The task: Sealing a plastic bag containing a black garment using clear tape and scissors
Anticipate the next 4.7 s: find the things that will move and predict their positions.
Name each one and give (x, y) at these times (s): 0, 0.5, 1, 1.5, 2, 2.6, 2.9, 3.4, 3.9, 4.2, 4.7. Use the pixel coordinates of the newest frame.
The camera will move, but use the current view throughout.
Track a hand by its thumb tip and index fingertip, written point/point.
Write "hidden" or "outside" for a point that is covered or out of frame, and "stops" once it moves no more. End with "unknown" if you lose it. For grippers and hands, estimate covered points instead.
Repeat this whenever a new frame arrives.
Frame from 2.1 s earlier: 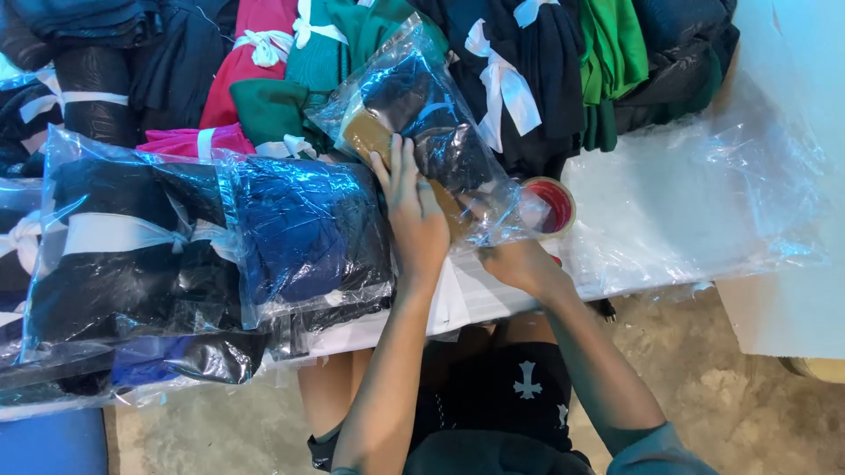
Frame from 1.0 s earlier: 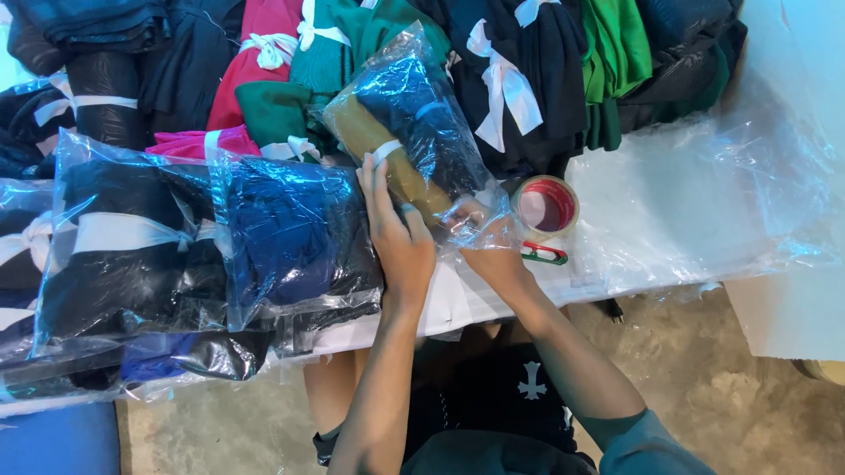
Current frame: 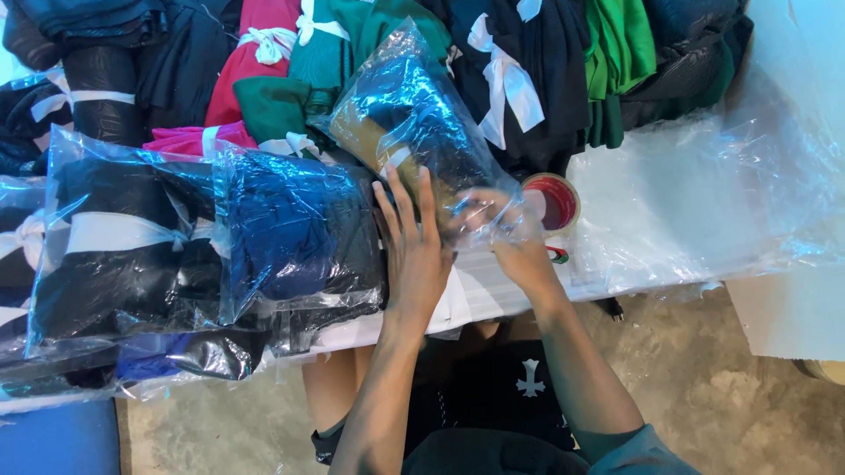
clear plastic bag with tan and black garments: (413, 132) (417, 130) (416, 132) (416, 134) (416, 129) (416, 131) (426, 156) (430, 165) (440, 181) (438, 182) (434, 188)
left hand: (447, 248)/(425, 171) (453, 241)/(431, 174) (452, 253)/(426, 170) (455, 234)/(449, 174) (434, 199)/(432, 170) (440, 212)/(428, 183) (416, 249)/(422, 202) (438, 224)/(438, 224) (416, 256)/(423, 250) (412, 229)/(423, 244) (389, 220)/(386, 206)
right hand: (456, 217)/(456, 196) (472, 260)/(457, 246) (494, 261)/(478, 259) (486, 224)/(480, 209) (590, 195)/(575, 188) (486, 190)/(503, 133) (527, 210)/(507, 195) (529, 218)/(512, 216) (541, 235)/(526, 258) (539, 197)/(511, 243) (519, 183)/(508, 239)

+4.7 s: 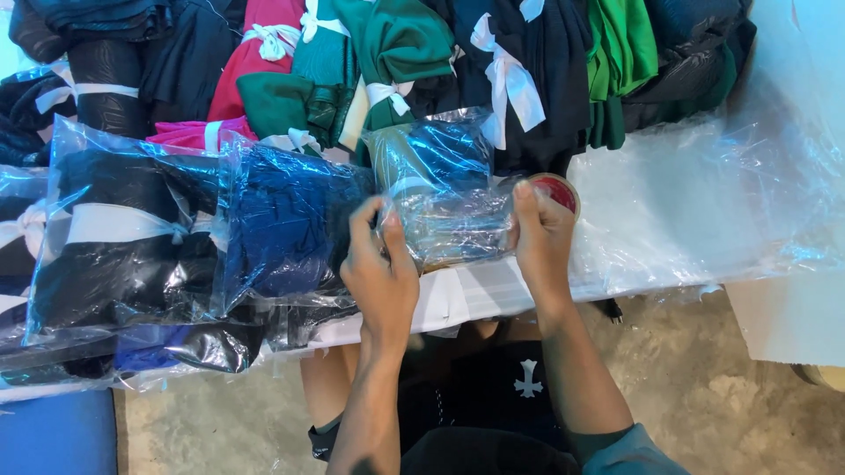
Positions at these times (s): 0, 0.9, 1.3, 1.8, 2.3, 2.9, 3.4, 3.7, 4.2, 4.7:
clear plastic bag with tan and black garments: (436, 185) (432, 183) (433, 183) (428, 175) (432, 167) (427, 170) (426, 168) (427, 167) (429, 162) (421, 167)
left hand: (390, 215)/(387, 201) (385, 205)/(377, 193) (378, 203)/(376, 180) (462, 204)/(458, 168) (446, 195)/(443, 163) (430, 187)/(420, 151) (427, 186)/(419, 148) (427, 186)/(419, 148) (426, 186)/(419, 153) (541, 196)/(554, 171)
right hand: (521, 181)/(509, 237) (494, 194)/(486, 229) (493, 197)/(485, 212) (494, 191)/(497, 188) (460, 188)/(447, 154) (441, 193)/(439, 156) (441, 192)/(436, 153) (441, 191)/(435, 154) (439, 193)/(437, 154) (548, 211)/(552, 178)

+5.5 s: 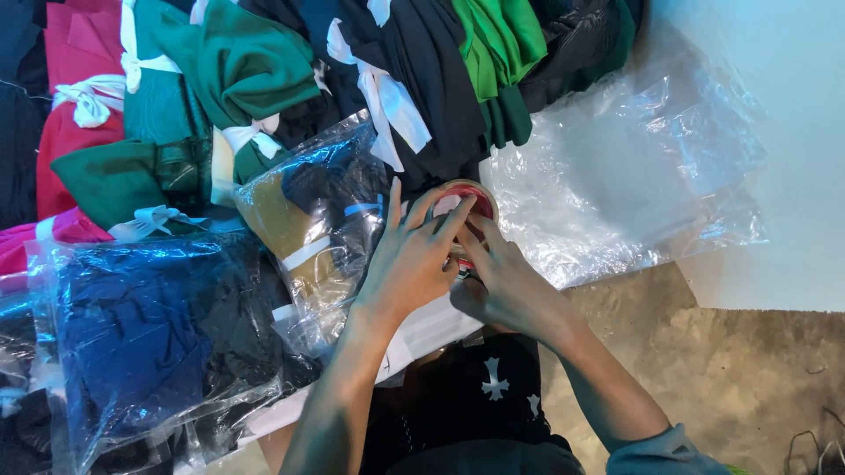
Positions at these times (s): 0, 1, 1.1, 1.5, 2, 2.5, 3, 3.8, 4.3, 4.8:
roll of clear tape with red core: (459, 215) (382, 215) (352, 212) (316, 200) (357, 160) (312, 194) (307, 214) (320, 220) (298, 224) (300, 215)
red and green thread snips: (465, 265) (422, 270) (392, 270) (373, 245) (354, 219) (346, 236) (367, 222) (387, 251) (380, 258) (391, 253)
left hand: (449, 255)/(474, 204) (291, 265)/(287, 221) (266, 286)/(257, 238) (291, 292)/(269, 261) (285, 259)/(277, 240) (318, 258)/(315, 226) (286, 270)/(303, 262) (308, 272)/(303, 276) (282, 279)/(290, 269) (305, 282)/(303, 253)
right hand: (457, 282)/(440, 221) (401, 279)/(379, 229) (371, 274)/(346, 229) (322, 255)/(329, 208) (344, 234)/(361, 181) (339, 260)/(334, 186) (362, 243)/(347, 198) (343, 257)/(330, 245) (327, 261)/(320, 249) (349, 246)/(339, 240)

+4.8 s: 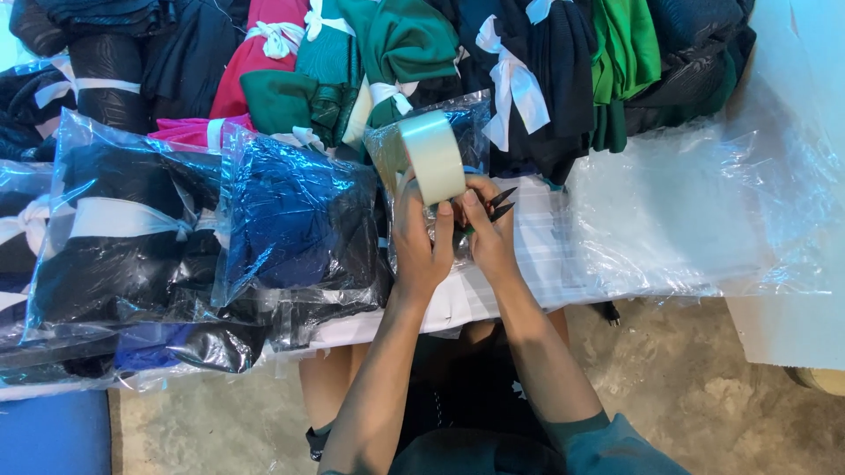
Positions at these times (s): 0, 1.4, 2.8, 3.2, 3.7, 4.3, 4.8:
roll of clear tape with red core: (430, 157) (429, 169) stops
left hand: (446, 192)/(443, 175) (428, 197)/(435, 188) (425, 189)/(431, 219) (438, 195)/(443, 197) (440, 195)/(444, 199) (439, 194)/(445, 202) (437, 194)/(442, 207)
right hand: (466, 190)/(455, 185) (467, 190)/(450, 151) (463, 185)/(444, 150) (463, 184)/(446, 146) stops

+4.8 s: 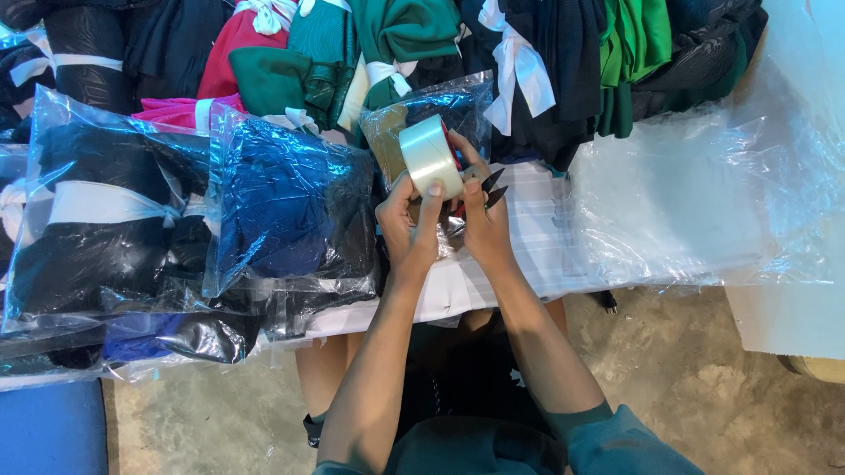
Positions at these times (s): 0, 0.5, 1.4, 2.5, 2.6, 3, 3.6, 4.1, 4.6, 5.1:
left hand: (439, 178)/(444, 193) (441, 178)/(447, 189) (427, 182)/(443, 200) (432, 173)/(442, 203) (433, 175)/(442, 202) (432, 169)/(444, 198) (433, 165)/(447, 200) (458, 183)/(449, 162) (463, 187)/(433, 160) (415, 175)/(408, 187)
right hand: (467, 174)/(453, 124) (468, 175)/(451, 137) (478, 171)/(459, 134) (478, 170)/(454, 131) (478, 170)/(455, 132) (472, 171)/(447, 141) (480, 171)/(458, 134) (482, 162)/(460, 142) (483, 167)/(465, 158) (482, 164)/(461, 170)

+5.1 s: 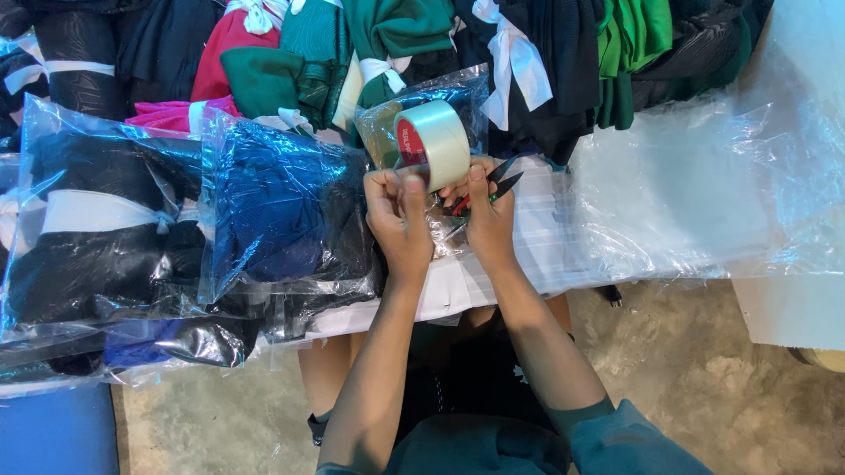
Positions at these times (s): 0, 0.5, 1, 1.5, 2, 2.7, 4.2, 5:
roll of clear tape with red core: (432, 145) (432, 145) (432, 146) (431, 146) (435, 136) (442, 140) (413, 164) (418, 155)
left hand: (410, 176)/(404, 188) (392, 170)/(415, 178) (396, 178)/(369, 146) (381, 184)/(349, 150) (440, 183)/(427, 163) (433, 177)/(410, 138) (464, 192)/(363, 152) (465, 195)/(364, 144)
right hand: (478, 163)/(458, 169) (479, 163)/(457, 169) (480, 164)/(458, 169) (478, 163)/(458, 171) (474, 169)/(461, 166) (477, 169)/(459, 176) (449, 187)/(448, 176) (463, 175)/(459, 175)

